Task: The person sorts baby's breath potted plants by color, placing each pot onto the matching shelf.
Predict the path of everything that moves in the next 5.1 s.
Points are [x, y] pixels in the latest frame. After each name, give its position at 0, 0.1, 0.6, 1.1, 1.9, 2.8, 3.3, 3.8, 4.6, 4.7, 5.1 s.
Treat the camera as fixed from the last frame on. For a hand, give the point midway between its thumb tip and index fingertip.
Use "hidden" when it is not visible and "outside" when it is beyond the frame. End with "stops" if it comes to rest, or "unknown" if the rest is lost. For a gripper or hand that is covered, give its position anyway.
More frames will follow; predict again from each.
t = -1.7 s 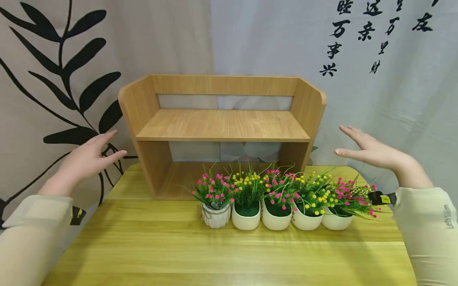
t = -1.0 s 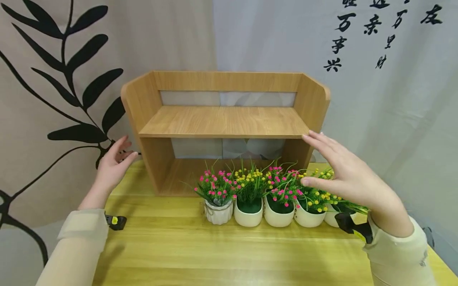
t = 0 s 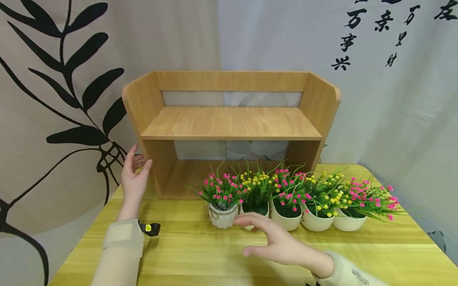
pink flowers in ribbed white pot with twine: [223, 206] [223, 206] [223, 206] [223, 206] [215, 203] [211, 202] [211, 197] [210, 188] [206, 167] [206, 164] [204, 152]
right hand: [234, 235] [230, 236] [231, 222] [226, 220] [215, 205] [204, 199] [207, 195] [206, 186] [202, 168] [202, 165] [201, 155]

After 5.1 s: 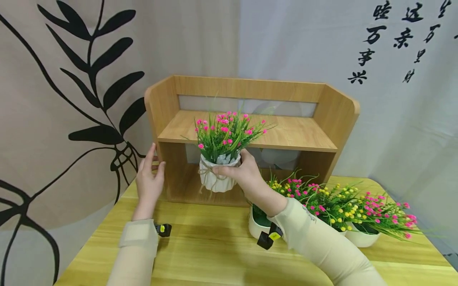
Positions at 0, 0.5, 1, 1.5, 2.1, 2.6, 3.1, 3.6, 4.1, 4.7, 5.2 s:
pink flowers in ribbed white pot with twine: [220, 156] [221, 144] [221, 129] [220, 121] [213, 112] [209, 108] [206, 107] [196, 105] [190, 104] [189, 103] [187, 102]
right hand: [217, 160] [216, 148] [217, 132] [213, 123] [207, 113] [203, 110] [205, 108] [198, 105] [192, 104] stops

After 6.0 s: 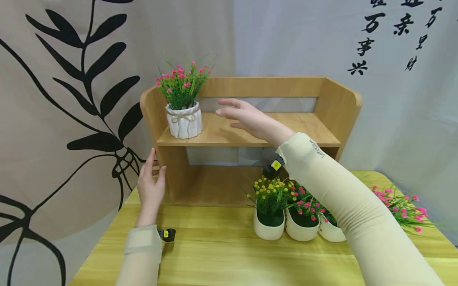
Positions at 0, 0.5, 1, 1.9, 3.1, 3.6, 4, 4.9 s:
yellow flowers in cream Life pot: [270, 211] [270, 211] [270, 211] [270, 211] [268, 210] [259, 209] [252, 209] [228, 208]
right hand: [214, 108] [236, 145] [254, 210] [270, 270] [275, 229] [263, 223] [254, 217] [229, 212]

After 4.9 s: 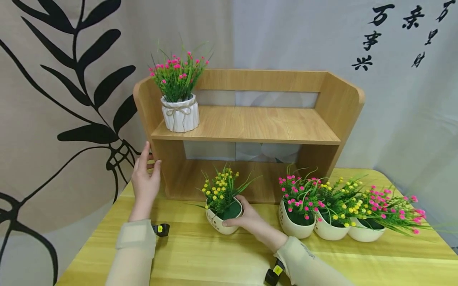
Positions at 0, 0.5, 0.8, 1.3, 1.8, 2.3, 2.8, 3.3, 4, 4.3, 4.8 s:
yellow flowers in cream Life pot: [223, 204] [215, 204] [215, 203] [216, 198] [215, 197] [217, 194] [219, 191] [219, 178] [216, 166] [213, 171] [207, 180]
right hand: [225, 208] [215, 208] [216, 208] [217, 202] [218, 200] [222, 197] [224, 195] [226, 180] [222, 170] [221, 173] [213, 183]

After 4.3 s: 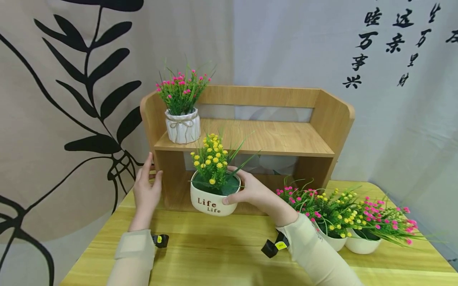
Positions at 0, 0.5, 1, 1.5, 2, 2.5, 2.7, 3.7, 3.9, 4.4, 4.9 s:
yellow flowers in cream Life pot: [214, 179] [208, 188] [206, 194] [204, 205] [204, 206] [204, 199] [204, 198] [203, 186] [203, 183] stops
right hand: [221, 181] [213, 191] [211, 197] [210, 206] [208, 208] [206, 203] [205, 200] [206, 187] [207, 184] [211, 180] [213, 186]

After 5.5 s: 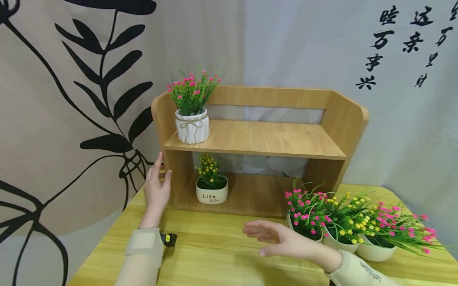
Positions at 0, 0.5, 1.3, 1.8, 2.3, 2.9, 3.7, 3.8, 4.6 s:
pink flowers in cream Life pot: [306, 222] [306, 222] [306, 222] [302, 223] [295, 221] [290, 219] [284, 209] [282, 208] [277, 204]
right hand: [248, 236] [285, 249] [317, 241] [303, 233] [293, 228] [289, 225] [284, 217] [283, 217] [276, 212]

